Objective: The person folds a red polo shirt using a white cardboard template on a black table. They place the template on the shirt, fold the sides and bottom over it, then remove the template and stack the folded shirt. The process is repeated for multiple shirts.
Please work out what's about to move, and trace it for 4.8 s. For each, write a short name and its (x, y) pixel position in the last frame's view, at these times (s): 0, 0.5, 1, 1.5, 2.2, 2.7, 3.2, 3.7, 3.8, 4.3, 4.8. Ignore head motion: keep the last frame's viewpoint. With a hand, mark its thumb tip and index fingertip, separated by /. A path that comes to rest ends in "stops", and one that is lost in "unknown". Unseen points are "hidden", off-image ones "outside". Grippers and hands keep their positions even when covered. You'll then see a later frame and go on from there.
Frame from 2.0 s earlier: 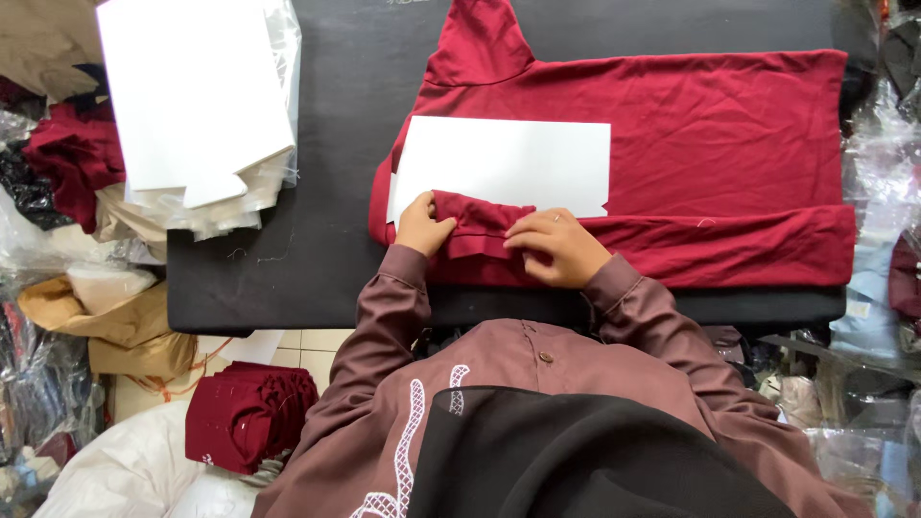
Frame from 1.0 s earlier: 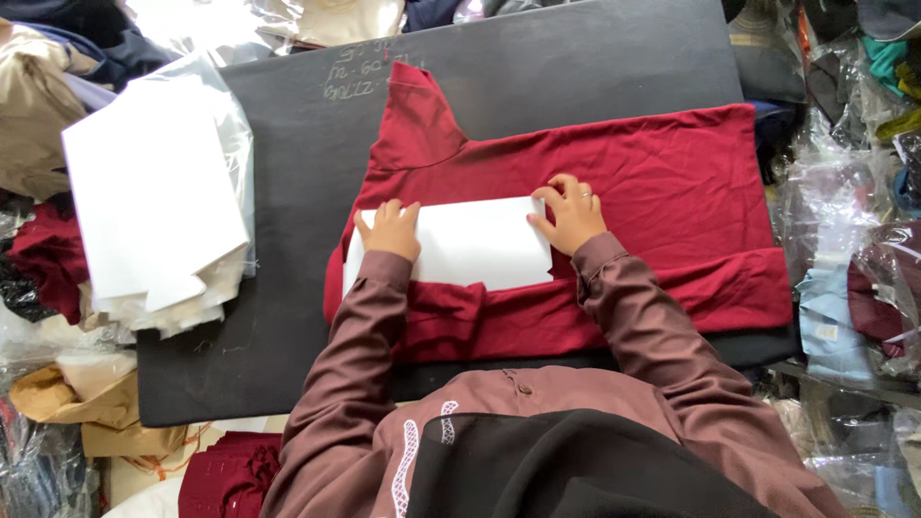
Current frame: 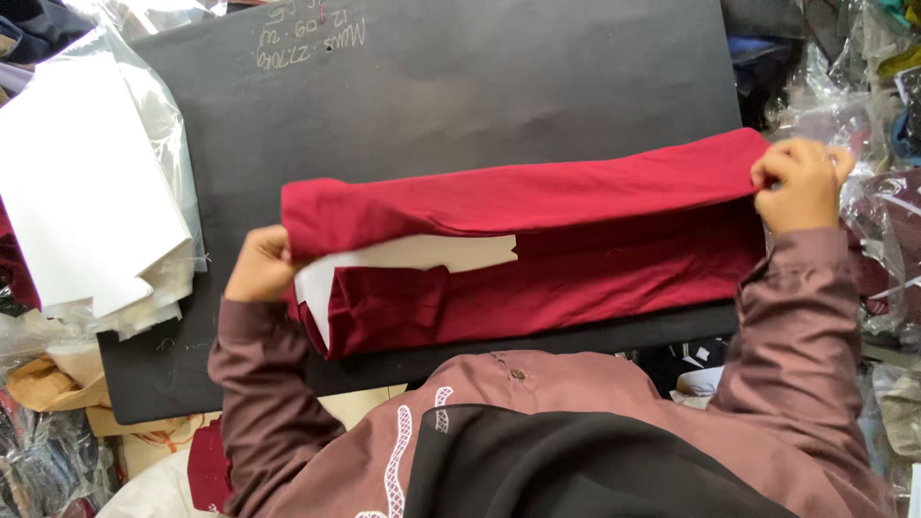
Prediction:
red polo shirt: (532, 252) (531, 284) (520, 265) (478, 296) (437, 303) (443, 306) (447, 287) (507, 277) (517, 273) (535, 257) (543, 234)
left hand: (304, 248)/(319, 247) (332, 295)/(332, 278) (352, 275)/(332, 275) (324, 325)/(307, 327) (293, 333)/(293, 327) (285, 316)/(294, 316) (287, 292)/(272, 269) (399, 289)/(387, 249) (405, 283)/(394, 245) (548, 262)/(530, 218) (547, 251)/(541, 226)
right hand: (766, 182)/(759, 189) (746, 231)/(731, 226) (676, 226)/(715, 195) (328, 291)/(321, 266) (371, 325)/(366, 321) (359, 302)/(359, 281) (463, 272)/(469, 259) (598, 277)/(603, 277) (647, 274)/(650, 277) (762, 228)/(785, 226) (728, 192)/(764, 166)

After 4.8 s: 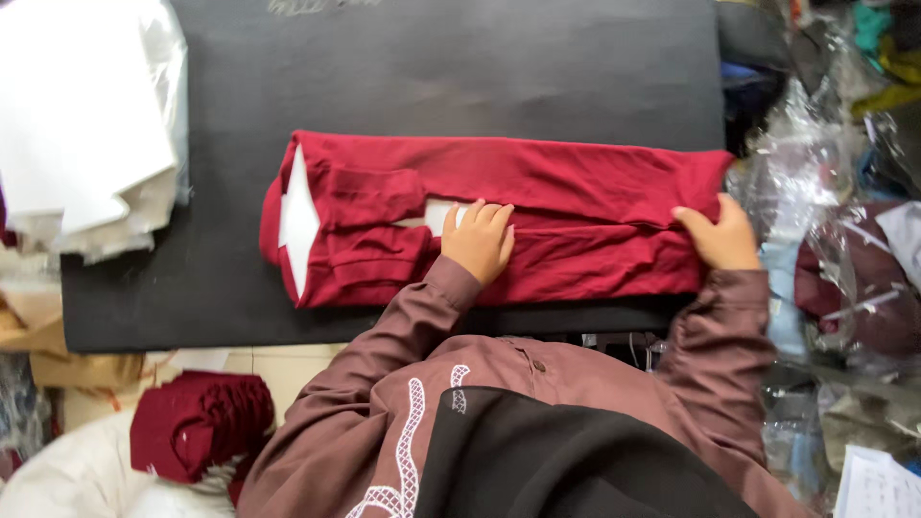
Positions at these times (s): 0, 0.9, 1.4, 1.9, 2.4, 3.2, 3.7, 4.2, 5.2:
red polo shirt: (511, 219) (89, 276) (190, 272) (356, 274) (406, 293) (144, 312) (426, 181) (435, 159) outside
white cardboard template: (432, 217) (348, 209) (302, 204) (423, 137) (423, 140) (450, 187) (465, 213) (471, 213) (286, 399)
left hand: (509, 229)/(508, 206) (317, 288)/(317, 291) (309, 279)/(326, 285) (350, 201)/(354, 209) (386, 222)/(370, 229) (304, 176)/(288, 155) (402, 275)/(404, 245) (410, 192)/(403, 185) (170, 511)/(154, 510)
right hand: (675, 201)/(710, 185) (235, 258)/(222, 236) (414, 180)/(437, 167) (517, 270)/(541, 287) (475, 197)/(490, 180) (563, 70)/(549, 47) (558, 238)/(540, 211) (517, 168)/(524, 156) (202, 413)/(192, 393)

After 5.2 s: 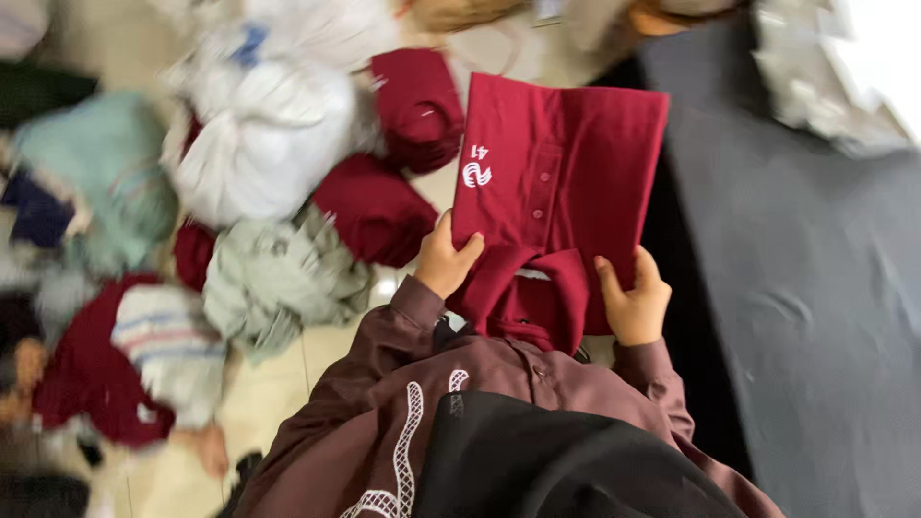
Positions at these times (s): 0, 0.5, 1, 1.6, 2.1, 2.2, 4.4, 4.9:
red polo shirt: (554, 206) (319, 66) (336, 103) (386, 93) (386, 93) (386, 93) hidden hidden
white cardboard template: (532, 273) (413, 184) (373, 151) hidden hidden hidden hidden hidden
red polo shirt: hidden hidden hidden hidden hidden hidden (814, 186) outside
left hand: (481, 235)/(471, 212) (379, 194)/(367, 195) (356, 154)/(347, 163) (459, 198)/(452, 200) (550, 23)/(554, 15) (562, 3)/outside unknown
right hand: (602, 260)/(620, 244) (422, 137)/(427, 128) (361, 121)/(370, 116) (489, 162)/(492, 158) (607, 11)/(604, 5) outside (721, 455)/(760, 478) unknown

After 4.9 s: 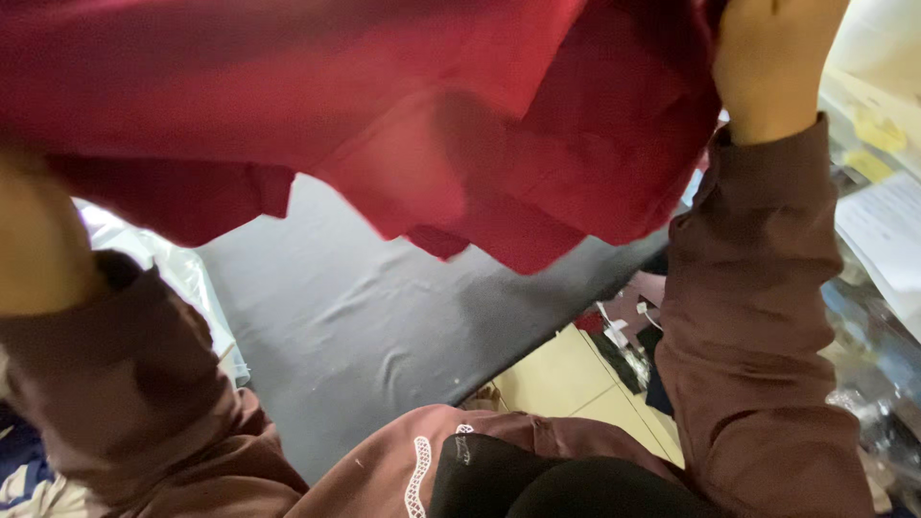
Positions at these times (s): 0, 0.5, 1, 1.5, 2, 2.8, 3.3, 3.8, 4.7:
red polo shirt: (417, 115) (447, 19) (469, 172) (472, 176) (470, 187) (474, 177) (474, 179) (476, 176) (481, 165)
left hand: (63, 108)/(18, 66) (34, 112)/outside (374, 288)/(358, 288) (476, 210)/(465, 196) (482, 253)/(471, 251) (509, 235)/(501, 232) (500, 247)/(491, 239) (511, 249)/(504, 243) (517, 218)/(511, 217)

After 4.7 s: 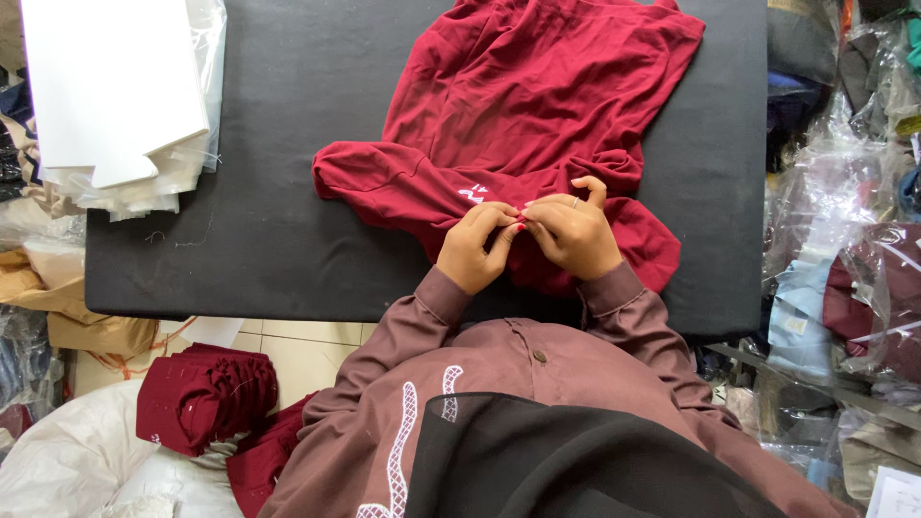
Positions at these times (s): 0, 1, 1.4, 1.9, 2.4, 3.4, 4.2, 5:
left hand: (517, 226)/(511, 222) (520, 226)/(517, 205) (509, 204)/(514, 197) (512, 210)/(516, 195) (512, 220)/(515, 203) (502, 168)/(506, 129) (486, 204)/(478, 205) (495, 212)/(488, 201)
right hand: (525, 220)/(529, 215) (532, 210)/(536, 209) (530, 203)/(530, 200) (527, 200)/(526, 199) (525, 215)/(524, 198) (533, 156)/(523, 148) (493, 217)/(498, 208) (503, 221)/(511, 211)

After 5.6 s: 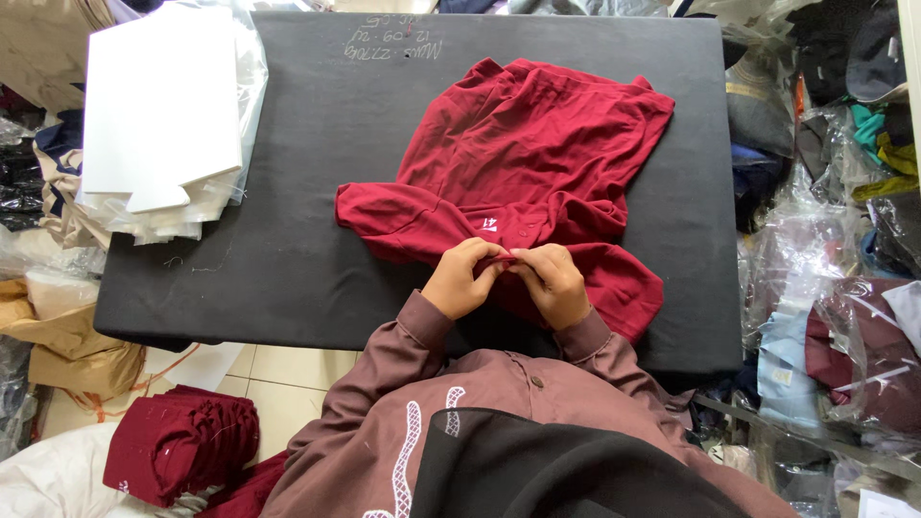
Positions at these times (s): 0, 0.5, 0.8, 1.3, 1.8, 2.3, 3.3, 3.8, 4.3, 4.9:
left hand: (502, 265)/(504, 255) (507, 270)/(499, 263) (511, 268)/(509, 257) (516, 212)/(507, 180) (494, 219)/(487, 202) (473, 252)/(468, 246) (455, 245)/(475, 242) (458, 269)/(453, 253) (418, 232)/(437, 220) (453, 292)/(466, 285)
right hand: (514, 266)/(516, 250) (519, 264)/(523, 259) (526, 255)/(527, 249) (534, 204)/(535, 198) (501, 246)/(506, 218) (505, 254)/(512, 245) (547, 221)/(522, 237) (560, 236)/(562, 229) (591, 232)/(570, 222) (593, 256)/(569, 253)

